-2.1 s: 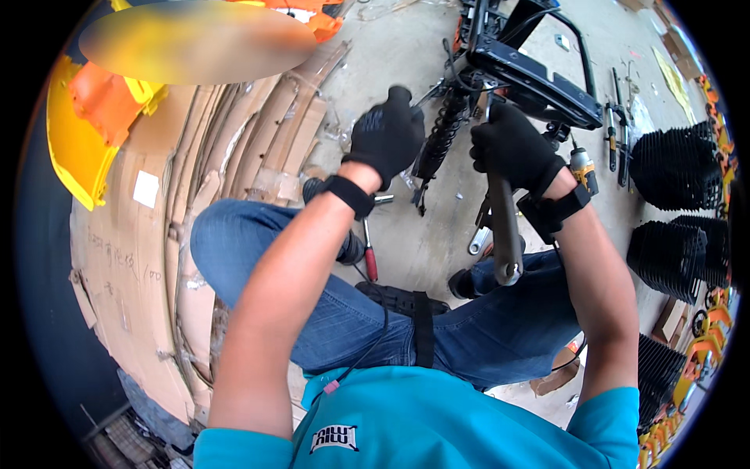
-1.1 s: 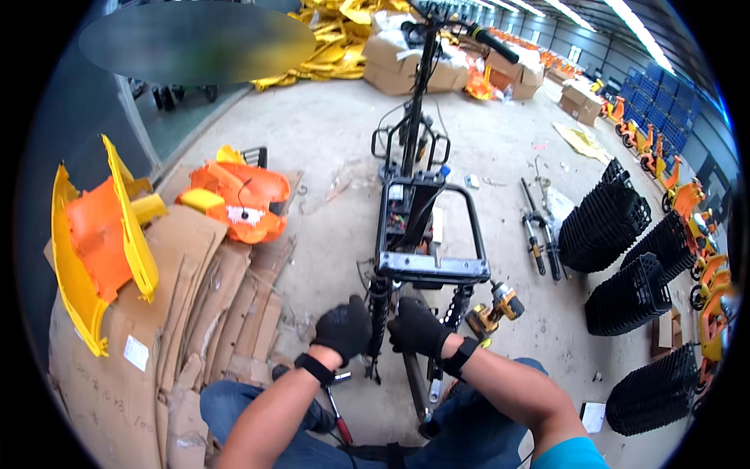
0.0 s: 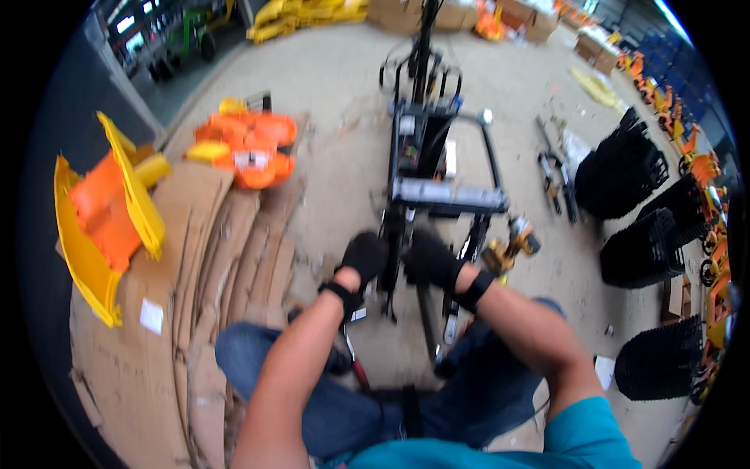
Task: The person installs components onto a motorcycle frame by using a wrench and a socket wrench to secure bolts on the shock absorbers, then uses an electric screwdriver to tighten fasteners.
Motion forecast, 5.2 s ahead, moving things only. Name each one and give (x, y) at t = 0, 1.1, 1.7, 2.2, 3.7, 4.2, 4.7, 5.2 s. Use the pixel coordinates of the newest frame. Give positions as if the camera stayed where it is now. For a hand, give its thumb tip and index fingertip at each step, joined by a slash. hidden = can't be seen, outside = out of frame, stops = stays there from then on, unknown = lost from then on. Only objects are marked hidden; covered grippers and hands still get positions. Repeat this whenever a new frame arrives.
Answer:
large adjustable wrench with dark handle: (423, 295) (454, 288) (446, 290) (435, 288) (418, 296) stops
left hand: (389, 247)/(382, 247) (394, 236)/(385, 245) (396, 235)/(389, 243) (394, 239)/(384, 244) (386, 252)/(386, 248) (394, 244)/(398, 243) (374, 256)/(378, 249) (374, 255)/(381, 249)
right hand: (407, 272)/(407, 263) (420, 253)/(422, 247) (412, 249)/(417, 243) (406, 244)/(411, 243) (410, 261)/(406, 260) stops

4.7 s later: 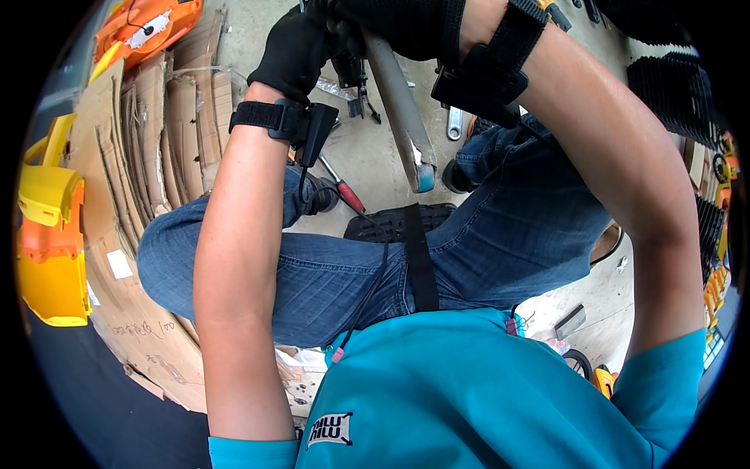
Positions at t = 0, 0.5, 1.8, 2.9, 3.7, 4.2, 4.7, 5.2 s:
left hand: (315, 45)/(318, 35) (314, 44)/(322, 33) (323, 42)/(326, 32) (336, 48)/(347, 32) (338, 47)/(350, 30) (335, 27)/(339, 17) (343, 14)/(339, 10) (348, 8)/(342, 6)
right hand: (353, 24)/(347, 24) (357, 23)/(349, 23) (355, 23)/(349, 23) (354, 30)/(334, 28) (353, 40)/(343, 33) (362, 30)/(329, 23) (365, 37)/(346, 35) (368, 35)/(357, 36)

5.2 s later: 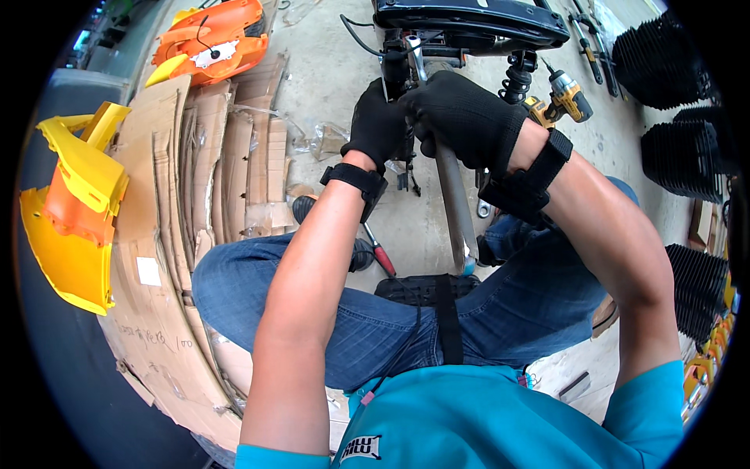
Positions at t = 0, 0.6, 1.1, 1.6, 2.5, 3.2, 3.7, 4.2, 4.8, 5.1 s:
large adjustable wrench with dark handle: (445, 156) (443, 155) (441, 155) (448, 158) (450, 159) (441, 168) (485, 202) (558, 194) (573, 178) (567, 182)
small silver wrench: (384, 89) (384, 89) (379, 85) (367, 85) (369, 86) (373, 96) (417, 115) (479, 88) (496, 78) (478, 88)
left hand: (414, 96)/(406, 90) (416, 99)/(401, 96) (396, 97)/(386, 98) (385, 96)/(387, 99) (386, 95)/(387, 100) (386, 107)/(389, 118) (424, 129)/(414, 144) (485, 100)/(489, 109) (499, 92)/(500, 103) (484, 98)/(488, 101)
right hand: (431, 128)/(423, 127) (428, 139)/(412, 130) (404, 124)/(418, 139) (422, 141)/(421, 130) (426, 139)/(421, 129) (408, 130)/(416, 143) (452, 164)/(458, 169) (541, 158)/(540, 159) (553, 138)/(554, 140) (557, 143)/(553, 143)

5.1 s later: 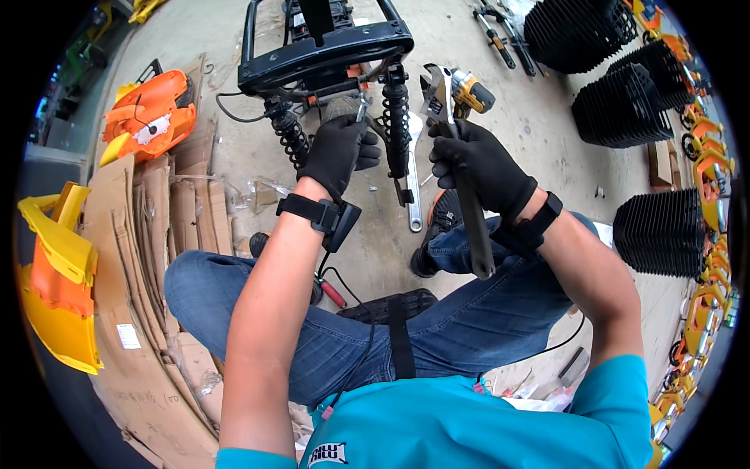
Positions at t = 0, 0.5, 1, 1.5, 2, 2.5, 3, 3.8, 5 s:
large adjustable wrench with dark handle: (461, 176) (433, 176) (413, 186) (363, 177) (379, 187) (368, 173) (363, 172) stops
small silver wrench: (360, 115) (363, 123) (376, 140) (409, 120) (442, 102) (471, 87) (450, 85) (431, 94) (426, 105)
left hand: (366, 123)/(373, 124) (373, 143)/(382, 131) (392, 167)/(406, 155) (384, 174)/(383, 172) (396, 189)/(407, 181) (387, 169)/(390, 168) (381, 172)/(383, 173) (385, 133)/(395, 141) (387, 145)/(387, 142)
right hand: (439, 142)/(438, 143) (417, 159)/(411, 154) (396, 155)/(402, 158) (359, 154)/(371, 160) (392, 153)/(390, 165) (472, 104)/(472, 105) (458, 97)/(458, 96) (442, 107)/(439, 100) (445, 118)/(445, 116)

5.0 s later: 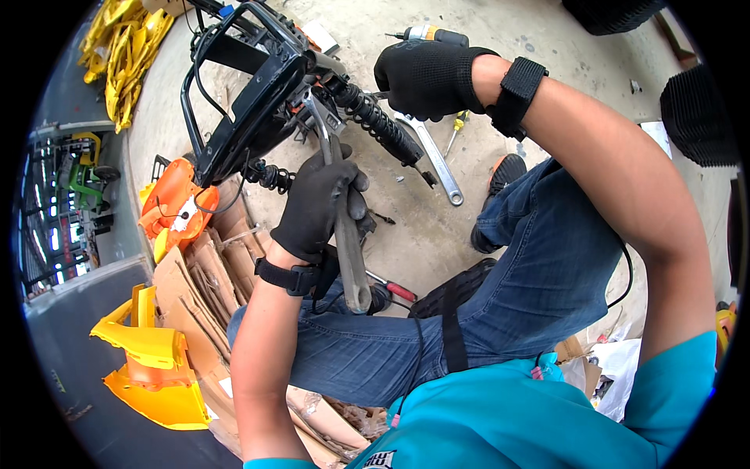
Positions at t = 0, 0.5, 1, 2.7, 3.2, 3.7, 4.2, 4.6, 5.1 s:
large adjustable wrench with dark handle: (340, 199) (375, 183) (383, 178) (392, 170) (389, 166) (388, 169) (389, 173) (387, 178) (361, 184)
small silver wrench: (379, 95) (378, 74) (372, 95) (381, 92) (353, 74) (386, 103) (381, 95) (376, 97) (368, 95)
left hand: (350, 166)/(356, 157) (385, 164)/(373, 151) (390, 164)/(379, 155) (399, 159)/(387, 155) (394, 158)/(380, 151) (397, 158)/(382, 155) (398, 158)/(380, 158) (393, 157)/(388, 158) (369, 154)/(377, 163)
right hand: (404, 97)/(407, 93) (392, 80)/(386, 75) (392, 113)/(387, 100) (393, 109)/(389, 98) (370, 68)/(360, 69) (407, 123)/(405, 115) (406, 122)/(403, 113) (392, 130)/(395, 114) (388, 124)/(388, 110)

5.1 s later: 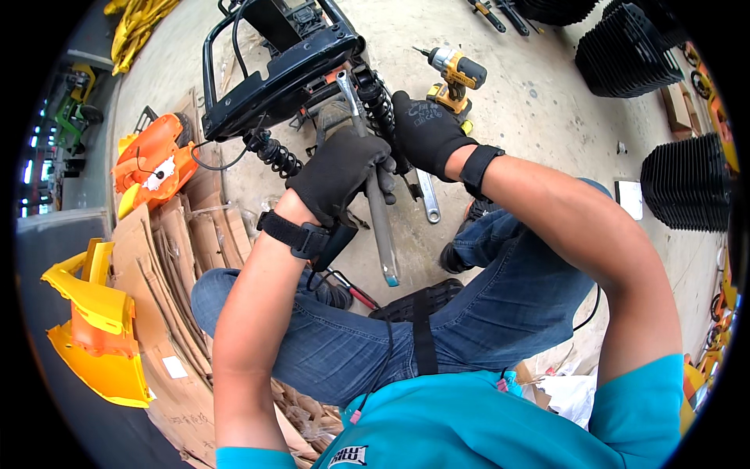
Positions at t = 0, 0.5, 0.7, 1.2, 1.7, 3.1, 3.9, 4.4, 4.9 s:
large adjustable wrench with dark handle: (370, 176) (381, 175) (390, 172) (379, 167) (381, 167) (398, 186) (403, 181) (403, 171) (400, 178)
small silver wrench: (390, 97) (389, 95) (390, 89) (384, 89) (376, 70) hidden (413, 123) (392, 83) (393, 38)
left hand: (387, 150)/(390, 161) (396, 155)/(395, 165) (396, 155)/(392, 162) (389, 161)/(376, 153) (391, 159)/(376, 154) (409, 175)/(396, 166) (408, 166)/(392, 154) (408, 165)/(386, 146) (410, 167)/(392, 156)
right hand: (401, 129)/(404, 116) (399, 136)/(402, 113) (405, 146)/(404, 111) (391, 107)/(396, 103) (378, 53)/(373, 62) (385, 76)/(381, 76) (412, 137)/(416, 146) (405, 77)/(411, 77) (377, 7)/(386, 20)

